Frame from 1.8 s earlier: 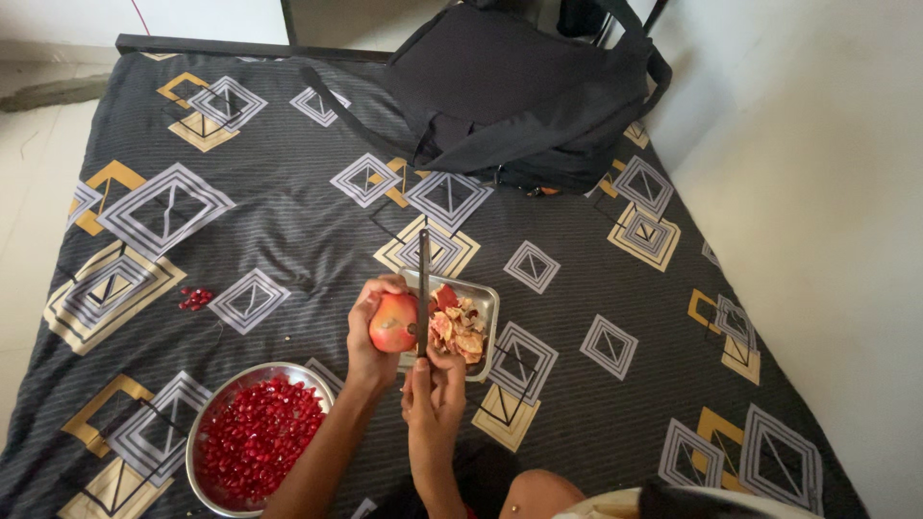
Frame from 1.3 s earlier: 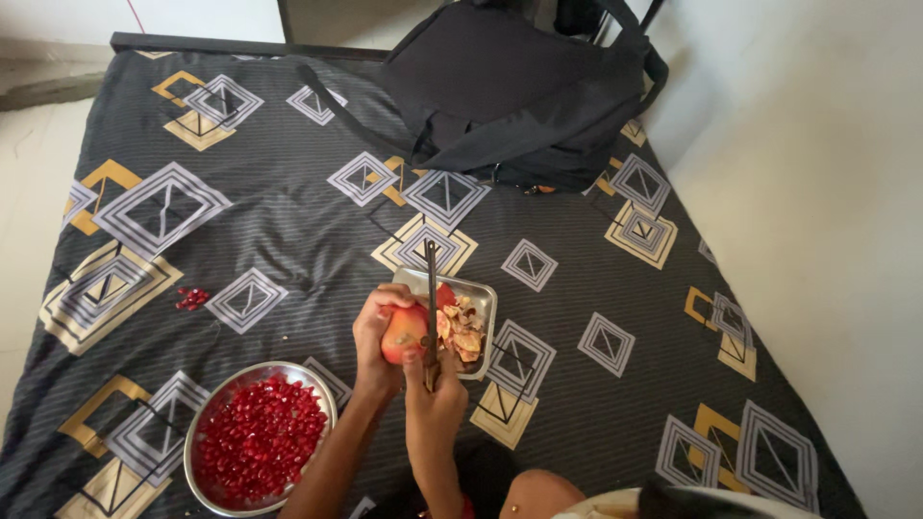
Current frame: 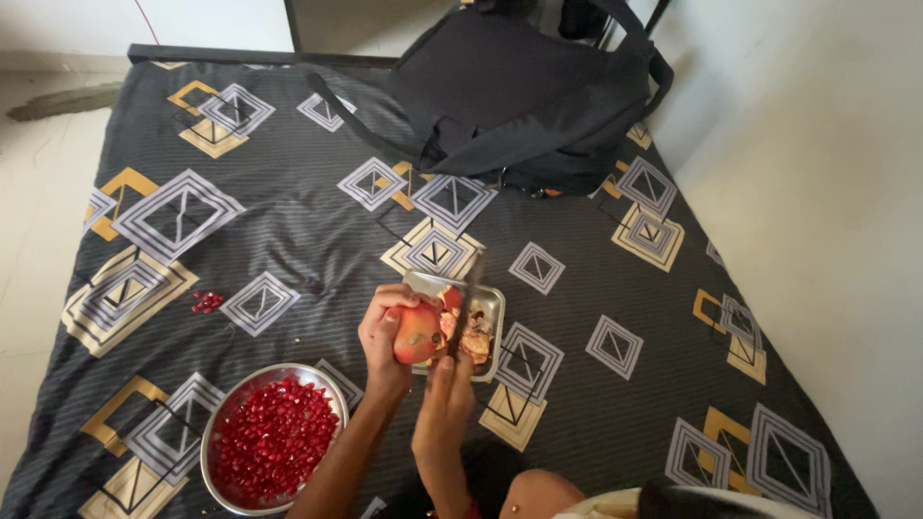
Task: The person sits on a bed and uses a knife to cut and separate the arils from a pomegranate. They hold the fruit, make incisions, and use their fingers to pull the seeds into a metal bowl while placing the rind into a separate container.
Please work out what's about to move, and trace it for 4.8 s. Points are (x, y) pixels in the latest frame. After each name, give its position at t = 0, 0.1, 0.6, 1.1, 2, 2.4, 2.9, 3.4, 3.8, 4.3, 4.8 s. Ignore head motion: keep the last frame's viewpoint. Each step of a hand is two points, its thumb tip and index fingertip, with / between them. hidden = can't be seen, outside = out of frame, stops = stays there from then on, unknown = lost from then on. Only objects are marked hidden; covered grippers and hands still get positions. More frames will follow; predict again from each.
knife with wooden handle: (460, 321) (455, 321) (438, 313) (446, 316) (447, 319) (446, 321) (447, 325) (450, 326) (446, 325) (444, 326) (443, 337)
left hand: (396, 314)/(414, 310) (392, 308)/(410, 307) (400, 303)/(416, 303) (400, 302)/(416, 301) (414, 305)/(421, 300) (415, 303)/(422, 301) (414, 304)/(420, 301) (410, 307)/(417, 302) stops
right hand: (448, 356)/(439, 344) (442, 359)/(440, 349) (434, 358)/(439, 347) (441, 358)/(435, 352) stops

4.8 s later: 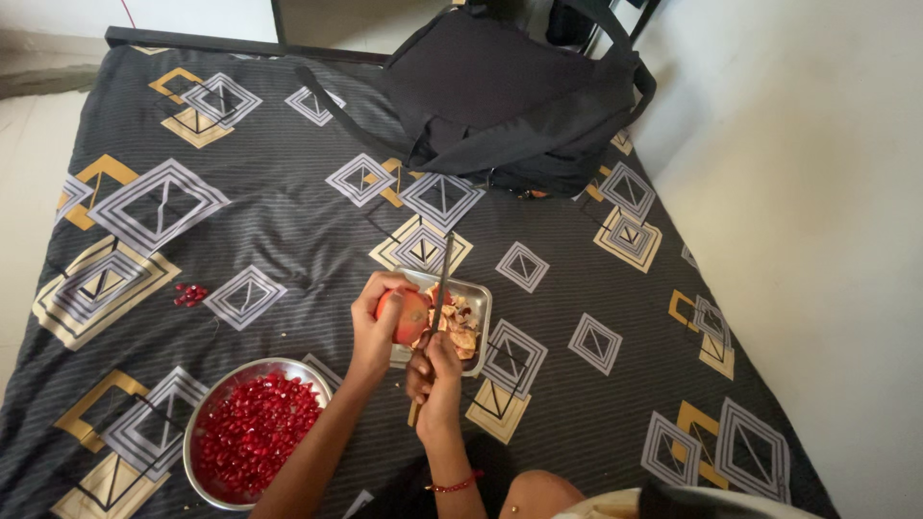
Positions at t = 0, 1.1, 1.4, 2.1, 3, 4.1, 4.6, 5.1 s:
whole red pomegranate: (407, 316) (401, 315) (402, 317) (400, 321) (362, 463) (388, 506) stops
knife with wooden handle: (434, 326) (423, 336) (426, 335) (420, 337) (498, 453) outside (502, 465) (533, 504)
left hand: (398, 296)/(410, 293) (396, 297)/(404, 292) (393, 297)/(403, 295) (398, 300)/(404, 297) (344, 423)/(366, 422) (374, 465)/(397, 468) stops
right hand: (437, 337)/(423, 347) (433, 343)/(417, 365) (433, 336)/(419, 354) (429, 341)/(416, 363) (519, 483)/(520, 479) outside (525, 508)/(533, 484) outside

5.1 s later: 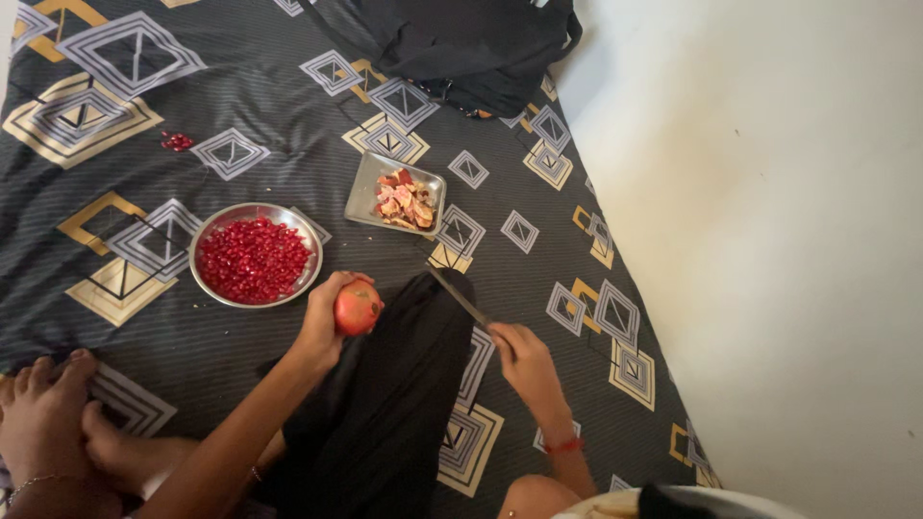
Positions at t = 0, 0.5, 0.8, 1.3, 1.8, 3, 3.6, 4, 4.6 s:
whole red pomegranate: (358, 307) (356, 310) (350, 311) (343, 310) (336, 316) (385, 351) (375, 350) (345, 321) (317, 308)
knife with wooden handle: (472, 310) (556, 357) (492, 287) (499, 288) (478, 275) (410, 296) (393, 302) (399, 334) (480, 339)
left hand: (348, 274)/(367, 283) (349, 278)/(367, 286) (342, 277)/(361, 285) (336, 279)/(356, 286) (318, 290)/(352, 293) (402, 331)/(410, 326) (397, 327)/(394, 335) (360, 296)/(364, 297) (335, 287)/(344, 275)
right hand: (495, 338)/(492, 327) (551, 382)/(568, 359) (472, 308)/(482, 309) (484, 294)/(496, 302) (484, 290)/(461, 299) (425, 333)/(406, 344) (420, 341)/(404, 363) (425, 360)/(408, 383) (501, 368)/(483, 383)

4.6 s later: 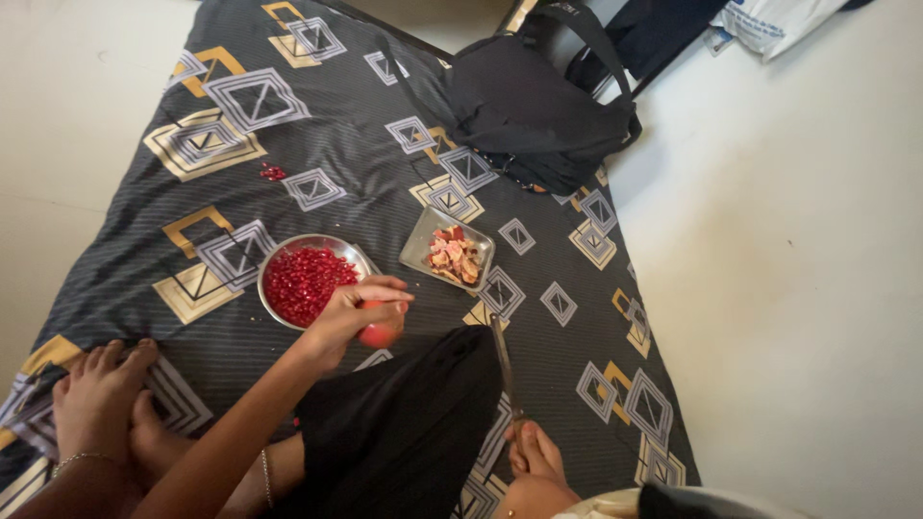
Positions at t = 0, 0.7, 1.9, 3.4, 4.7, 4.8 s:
whole red pomegranate: (379, 326) (409, 343) (416, 343) (425, 329) (309, 244) (308, 247)
knife with wooden handle: (511, 392) (480, 343) (519, 350) (446, 310) (353, 222) (337, 227)
left hand: (398, 310)/(406, 301) (428, 336)/(444, 307) (429, 332)/(436, 285) (401, 436)/(394, 421) (283, 227)/(321, 220) (283, 232)/(322, 225)
right hand: (529, 424)/(508, 438) (418, 387)/(461, 353) (469, 392)/(461, 333) (408, 352)/(449, 309) (355, 265)/(363, 236) (344, 270)/(351, 239)

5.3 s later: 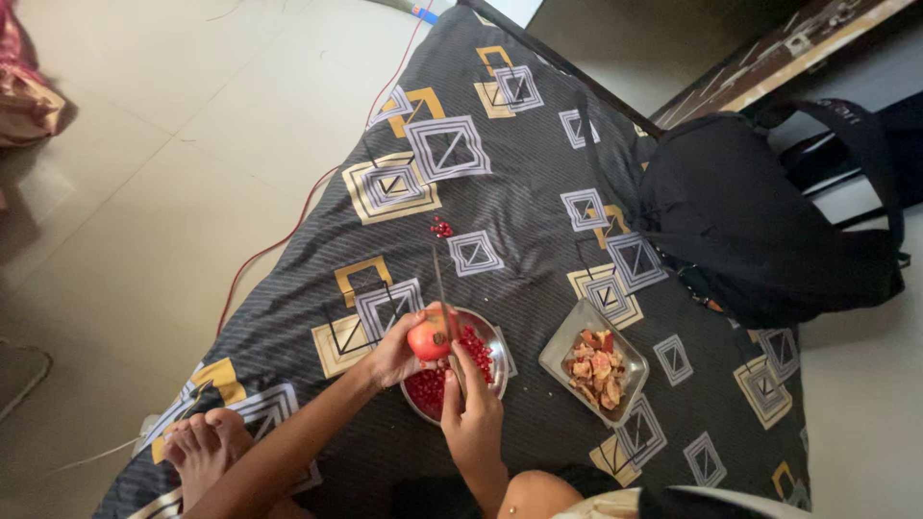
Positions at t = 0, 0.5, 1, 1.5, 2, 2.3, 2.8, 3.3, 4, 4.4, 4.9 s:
whole red pomegranate: (431, 334) (432, 337) (415, 338) (408, 336) (408, 335) (407, 337) (410, 339) (403, 338) (406, 341) (389, 313) (406, 327)
knife with wooden handle: (447, 317) (448, 322) (428, 322) (422, 323) (421, 324) (421, 324) (423, 321) (418, 334) (425, 378) (420, 451) (462, 362)
left hand: (423, 309)/(451, 313) (423, 308)/(449, 313) (411, 310)/(439, 320) (402, 304)/(428, 318) (400, 300)/(427, 316) (400, 301)/(427, 319) (401, 304)/(427, 321) (397, 303)/(424, 325) (399, 305)/(425, 327) (372, 280)/(407, 294) (392, 301)/(426, 294)
right hand: (450, 374)/(457, 344) (448, 375)/(458, 344) (430, 377)/(437, 344) (422, 380)/(430, 342) (421, 379)/(428, 342) (420, 376)/(427, 340) (422, 375)/(428, 339) (418, 391)/(424, 352) (420, 440)/(428, 406) (437, 477)/(445, 442) (450, 432)/(468, 397)

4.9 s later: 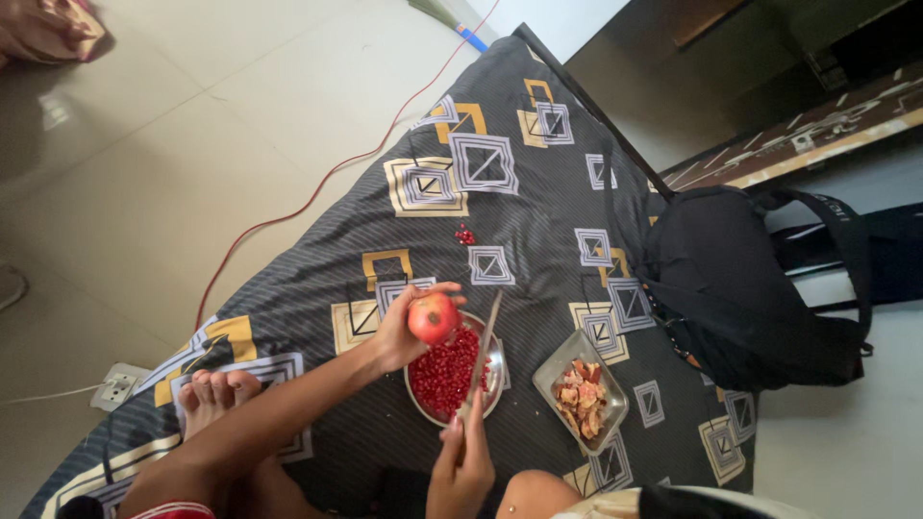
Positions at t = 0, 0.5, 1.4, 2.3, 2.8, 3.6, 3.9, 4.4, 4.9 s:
whole red pomegranate: (433, 317) (438, 323) (438, 331) (437, 331) (433, 329) (429, 311) (430, 309) (453, 328) (450, 326)
knife with wooden handle: (480, 360) (461, 331) (460, 325) (457, 322) (453, 343) (437, 414) (464, 398) (497, 334) (482, 328)
left hand: (425, 290)/(456, 289) (430, 302)/(453, 304) (436, 303)/(450, 307) (433, 304)/(446, 307) (431, 304)/(445, 306) (418, 286)/(434, 290) (417, 285)/(444, 289) (430, 298)/(457, 302) (427, 298)/(452, 300)
right hand: (459, 425)/(481, 395) (444, 385)/(463, 353) (449, 376)/(464, 344) (448, 373)/(461, 339) (443, 401)/(454, 366) (432, 477)/(444, 446) (442, 452)/(462, 428) (472, 369)/(472, 358) (462, 371)/(484, 345)

